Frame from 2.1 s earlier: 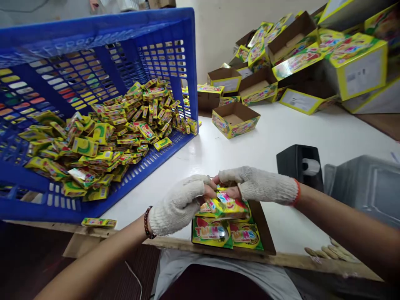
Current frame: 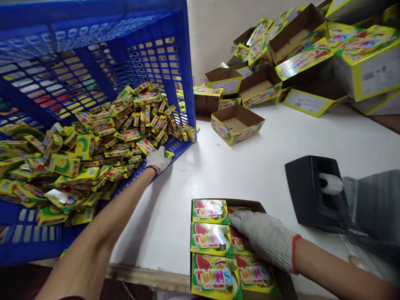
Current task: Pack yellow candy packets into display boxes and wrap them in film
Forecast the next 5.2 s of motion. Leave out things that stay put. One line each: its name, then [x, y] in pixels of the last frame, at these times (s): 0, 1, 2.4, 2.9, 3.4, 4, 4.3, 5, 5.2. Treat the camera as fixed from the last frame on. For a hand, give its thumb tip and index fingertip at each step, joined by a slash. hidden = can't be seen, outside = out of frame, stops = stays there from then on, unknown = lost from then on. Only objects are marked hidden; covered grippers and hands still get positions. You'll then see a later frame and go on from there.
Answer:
yellow candy packet: [168, 154] [258, 217] [238, 219] stops
yellow candy packet: [147, 147] [147, 147] [166, 160] [236, 221] [253, 276] [257, 278] stops
yellow candy packet: hidden hidden hidden hidden hidden hidden [180, 189] [251, 246] [261, 239]
left hand: [172, 157]/[166, 152] [224, 226]/[225, 204] [170, 166]/[162, 151] [238, 237]/[230, 189] [153, 189]/[154, 176] [131, 166]/[129, 167] [169, 176]/[172, 173] [232, 236]/[247, 203] [209, 217]/[210, 182]
right hand: [245, 236]/[228, 227] [268, 208]/[262, 204] [251, 240]/[235, 219] [250, 214]/[239, 197] [259, 256]/[251, 259] [234, 262]/[225, 251] [234, 216]/[232, 223] [258, 226]/[248, 224] [266, 224]/[256, 224]

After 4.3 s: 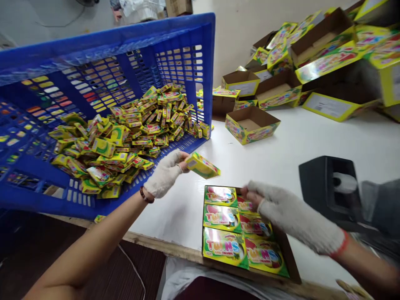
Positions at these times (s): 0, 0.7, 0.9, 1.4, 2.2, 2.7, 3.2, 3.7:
yellow candy packet: [203, 166] [261, 207] [269, 208] [252, 224] [264, 226] stops
yellow candy packet: hidden hidden hidden hidden [214, 172] [271, 203] [253, 201] [252, 204]
yellow candy packet: hidden hidden hidden hidden [193, 194] [193, 194] [196, 195] [190, 186]
left hand: [190, 159]/[192, 159] [243, 211]/[259, 184] [223, 197]/[226, 168] [151, 163]/[148, 165] [198, 169]/[193, 169] [224, 200]/[221, 183] [189, 196]/[196, 181] [179, 191]/[182, 184]
right hand: [246, 196]/[243, 204] [268, 198]/[258, 202] [275, 202]/[266, 205] [258, 220]/[254, 221] [252, 189]/[244, 191] [268, 196]/[268, 198] [262, 198]/[258, 199] [253, 214]/[251, 210]

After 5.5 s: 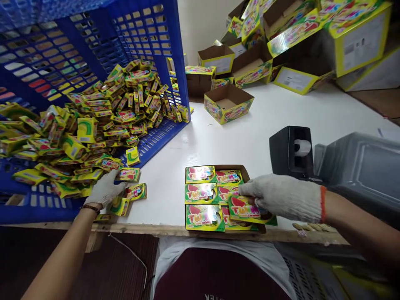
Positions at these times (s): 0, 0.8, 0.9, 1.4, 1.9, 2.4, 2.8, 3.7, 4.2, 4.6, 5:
yellow candy packet: [247, 207] [241, 216] [240, 218] [240, 218] [240, 218] [240, 218] [240, 218] [240, 218] [240, 218] [240, 218] hidden
yellow candy packet: hidden [145, 169] [157, 165] [247, 186] [227, 193] stops
yellow candy packet: [134, 192] [134, 192] [134, 192] [133, 192] [132, 191] [153, 179] [179, 164] [189, 162] [188, 152] [247, 194] [236, 215]
yellow candy packet: [119, 206] [119, 206] [119, 206] [119, 206] [116, 196] [193, 169] [223, 162] [224, 174] stops

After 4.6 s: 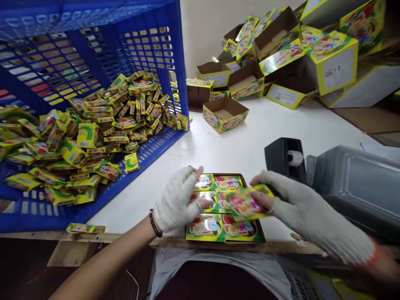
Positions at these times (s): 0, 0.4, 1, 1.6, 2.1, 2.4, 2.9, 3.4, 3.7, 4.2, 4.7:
yellow candy packet: [250, 203] [238, 224] stops
yellow candy packet: [131, 163] [132, 160] [193, 161] [234, 198] [230, 202] stops
yellow candy packet: hidden hidden hidden hidden hidden [155, 147] [235, 165] [225, 181] [219, 185] [223, 184] [227, 183]
left hand: [207, 197]/[202, 168] [143, 164]/[135, 158] [184, 157]/[189, 159] [168, 166]/[169, 158] [141, 146]/[135, 146] [152, 151]/[150, 152] [231, 191]/[222, 163] [201, 179]/[203, 169] [209, 185]/[211, 174] [225, 223]/[218, 189] [213, 242]/[230, 219]
right hand: [251, 193]/[249, 194] [243, 214]/[241, 208] [238, 218]/[233, 198] [237, 185]/[241, 196] [230, 186]/[228, 194] [229, 187]/[225, 176] [233, 174]/[227, 158] [223, 176]/[216, 176] [214, 181]/[212, 176] [216, 178]/[214, 170] [338, 164]/[344, 168]

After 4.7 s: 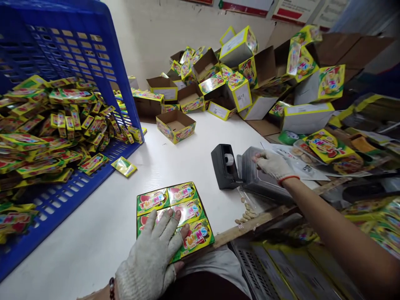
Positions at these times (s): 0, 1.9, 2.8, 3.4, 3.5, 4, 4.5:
clear plastic film cover: [266, 167] [252, 193] [175, 222] [176, 221] [174, 222] stops
strip of clear tape: hidden hidden hidden hidden hidden [237, 176] [226, 184]
left hand: [174, 261]/[188, 228] [155, 185]/[146, 132] [136, 195]/[136, 208] [195, 212]/[198, 192] [199, 217]/[199, 193] stops
right hand: [249, 160]/[252, 163] [240, 189]/[254, 194] [189, 184]/[188, 186] [206, 221]/[204, 202] [208, 233]/[203, 219] [240, 175]/[239, 181] unknown

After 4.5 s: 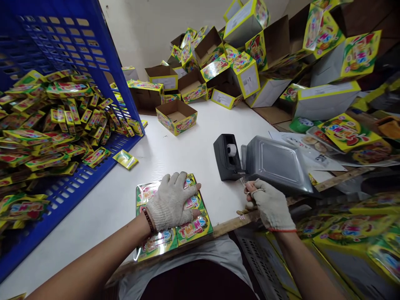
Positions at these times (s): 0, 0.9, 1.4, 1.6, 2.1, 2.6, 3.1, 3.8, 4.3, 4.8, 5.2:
yellow display box of candy packets: [173, 217] [173, 217] [173, 217] [173, 217] [179, 180] [180, 181] [180, 181] [182, 179] [177, 168] stops
clear plastic film cover: [173, 215] [174, 213] [173, 210] [173, 209] [179, 178] [179, 180] [180, 179] [181, 178] [176, 166] stops
strip of clear tape: [227, 176] [202, 193] hidden hidden hidden hidden hidden hidden hidden hidden hidden
strip of clear tape: hidden hidden hidden hidden [236, 166] [241, 181] [202, 200] [189, 205] hidden hidden hidden
left hand: [199, 211]/[200, 186] [196, 197]/[199, 185] [176, 258]/[190, 231] [163, 241]/[176, 237] [178, 206]/[185, 205] [169, 215]/[172, 218] [167, 214]/[172, 218] [185, 203]/[181, 207] [153, 175]/[150, 165] [160, 200]/[165, 196] [159, 200]/[164, 199]

